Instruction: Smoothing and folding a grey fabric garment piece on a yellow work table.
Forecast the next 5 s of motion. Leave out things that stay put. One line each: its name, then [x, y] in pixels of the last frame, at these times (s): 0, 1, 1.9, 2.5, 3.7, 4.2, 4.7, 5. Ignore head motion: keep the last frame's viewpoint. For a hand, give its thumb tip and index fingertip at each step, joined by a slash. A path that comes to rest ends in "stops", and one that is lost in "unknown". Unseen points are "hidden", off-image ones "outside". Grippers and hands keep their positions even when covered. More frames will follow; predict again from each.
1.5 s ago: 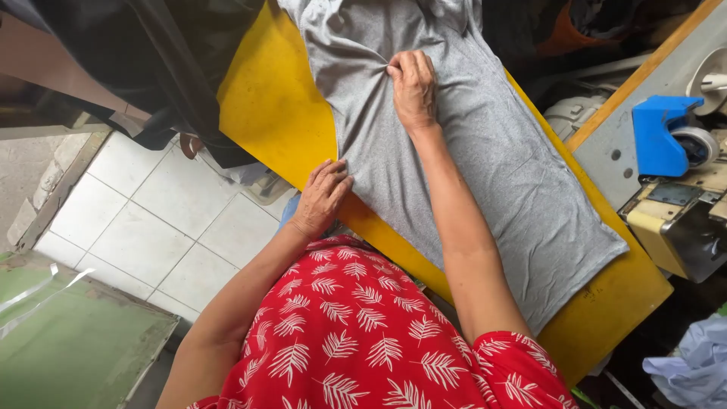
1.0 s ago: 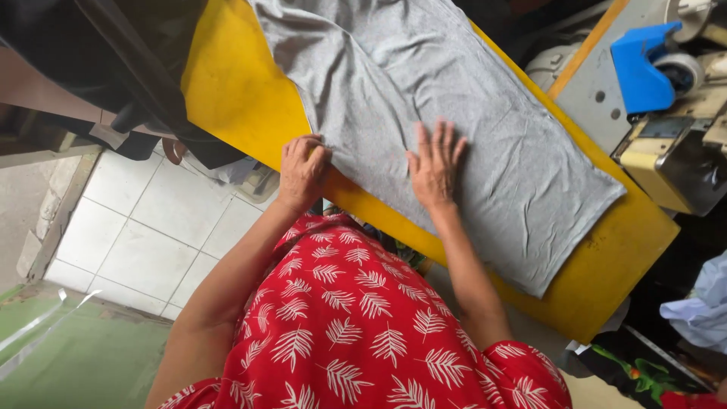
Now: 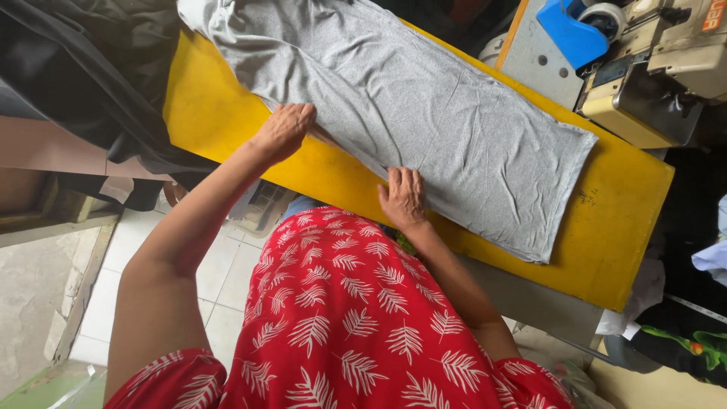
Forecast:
grey fabric trousers: [381, 105] [377, 105] [373, 108] [389, 111] [353, 99] [349, 86] [352, 91] [353, 80]
left hand: [295, 140]/[305, 120] [312, 168]/[305, 164] [352, 200]/[358, 185] [407, 194]/[404, 195] unknown
right hand: [378, 185]/[389, 168] [403, 195]/[398, 188] [410, 192]/[405, 186] [516, 240]/[515, 233] [518, 192]/[538, 184] stops

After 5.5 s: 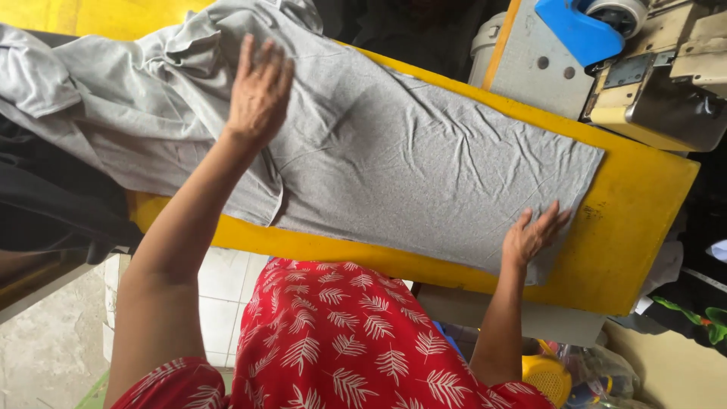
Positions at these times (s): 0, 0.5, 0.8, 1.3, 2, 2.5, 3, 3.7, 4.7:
grey fabric trousers: [318, 148] [328, 140] [332, 138] [333, 136] [332, 125] [318, 128] [321, 133] [320, 129] [317, 123]
left hand: [279, 81]/[292, 57] [298, 57]/[288, 42] [363, 54]/[359, 51] [364, 49]/[360, 46] [367, 119]/[380, 106] [321, 59]/[324, 28] [368, 57]/[343, 52] [356, 62]/[348, 30] [320, 25]/[333, 11]
right hand: [533, 208]/[559, 201] [532, 181]/[555, 164] [442, 91]/[440, 86] [431, 80]/[427, 80] [384, 103]/[376, 92] [354, 139]/[349, 120] [303, 179]/[302, 151] [293, 191]/[284, 161] [280, 206]/[280, 165]

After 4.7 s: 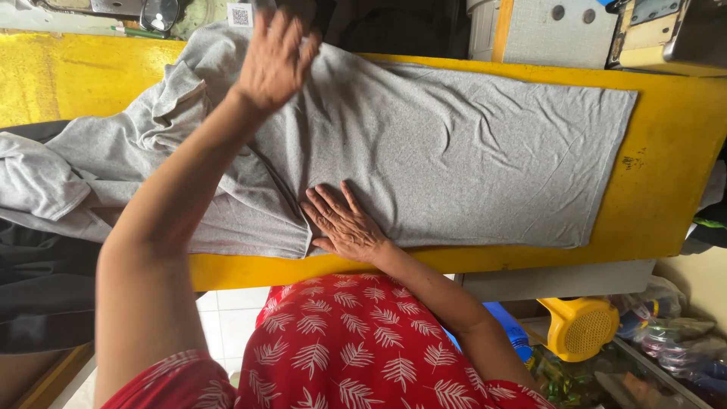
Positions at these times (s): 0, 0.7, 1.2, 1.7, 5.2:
grey fabric trousers: [329, 153] [354, 151] [361, 156] [366, 162] [389, 163]
left hand: [309, 49]/[318, 28] [353, 177]/[370, 136] [416, 235]/[422, 223] [408, 177]/[411, 172] [397, 82]/[423, 59]
right hand: [311, 242]/[302, 204] [316, 240]/[302, 211] [471, 212]/[481, 191] [527, 211]/[539, 199] [434, 261]/[426, 243]

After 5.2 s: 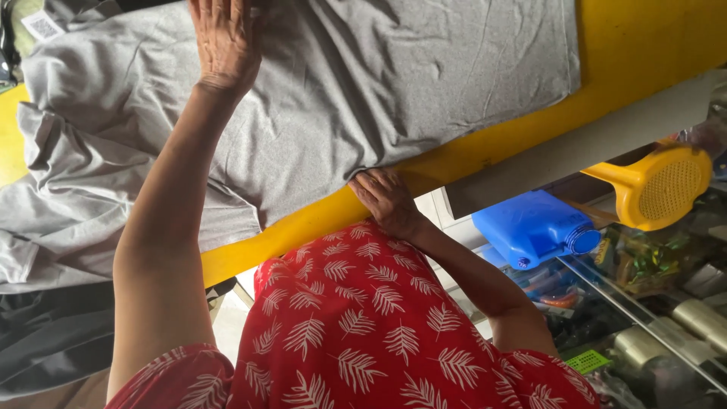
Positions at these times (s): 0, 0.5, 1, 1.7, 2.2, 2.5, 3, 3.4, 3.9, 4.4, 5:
grey fabric trousers: [267, 114] [256, 123] [255, 124] [238, 126] [231, 130] [217, 133] [219, 141] [219, 150] [208, 156] [211, 151] [217, 139]
right hand: [363, 196]/[351, 180] [364, 200]/[355, 189] [367, 197]/[353, 192] [356, 205]/[344, 198] [351, 204]/[343, 198] [331, 204]/[325, 199] [296, 192]/[278, 192] [234, 156]/[220, 155] [215, 147]/[214, 159] [215, 144]/[210, 150] [256, 30]/[239, 31]

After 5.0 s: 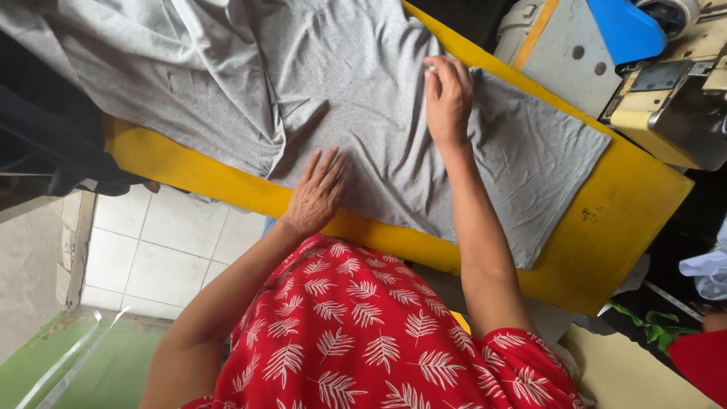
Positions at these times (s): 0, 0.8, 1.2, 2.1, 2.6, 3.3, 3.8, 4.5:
grey fabric trousers: [329, 97] [325, 81] [316, 73] [315, 83] [344, 96] [357, 113] [366, 120] [376, 121]
left hand: [343, 184]/[349, 170] [357, 175]/[353, 130] [355, 177]/[353, 131] [357, 181]/[348, 129] [362, 198]/[376, 181] [372, 220]/[387, 225] [375, 221]/[393, 228] [380, 234]/[391, 232]
right hand: [433, 72]/[426, 62] [375, 24]/[380, 20] [380, 7]/[380, 14] [356, 79]/[355, 48] [414, 176]/[412, 150] [384, 247]/[390, 231] [374, 256]/[401, 230] [419, 246]/[426, 231]

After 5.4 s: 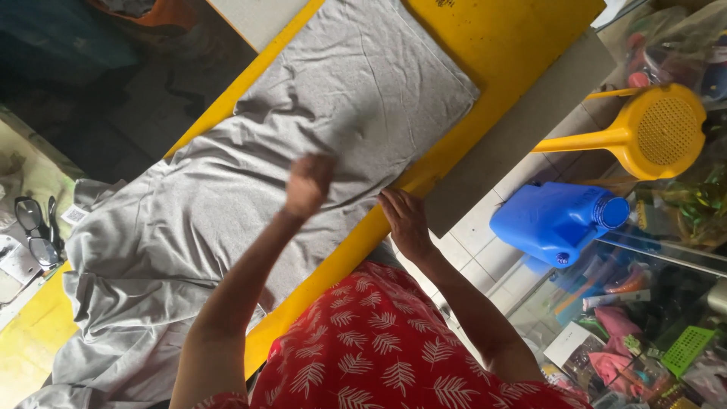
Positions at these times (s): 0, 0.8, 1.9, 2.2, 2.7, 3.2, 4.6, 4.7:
grey fabric trousers: [244, 216] [249, 204] [249, 196] [242, 199] [235, 207] stops
left hand: [329, 166]/[331, 164] [272, 85]/[270, 83] [246, 61]/[247, 53] [243, 72]/[239, 77] [244, 86]/[229, 86] [252, 109]/[253, 101] [244, 194]/[210, 165] [264, 201]/[260, 180]
right hand: [389, 207]/[376, 197] [398, 205]/[379, 191] [398, 200]/[381, 189] [367, 212]/[359, 198] [364, 219]/[354, 212] [342, 240]/[330, 226] [313, 245]/[298, 217] [306, 240]/[294, 216]

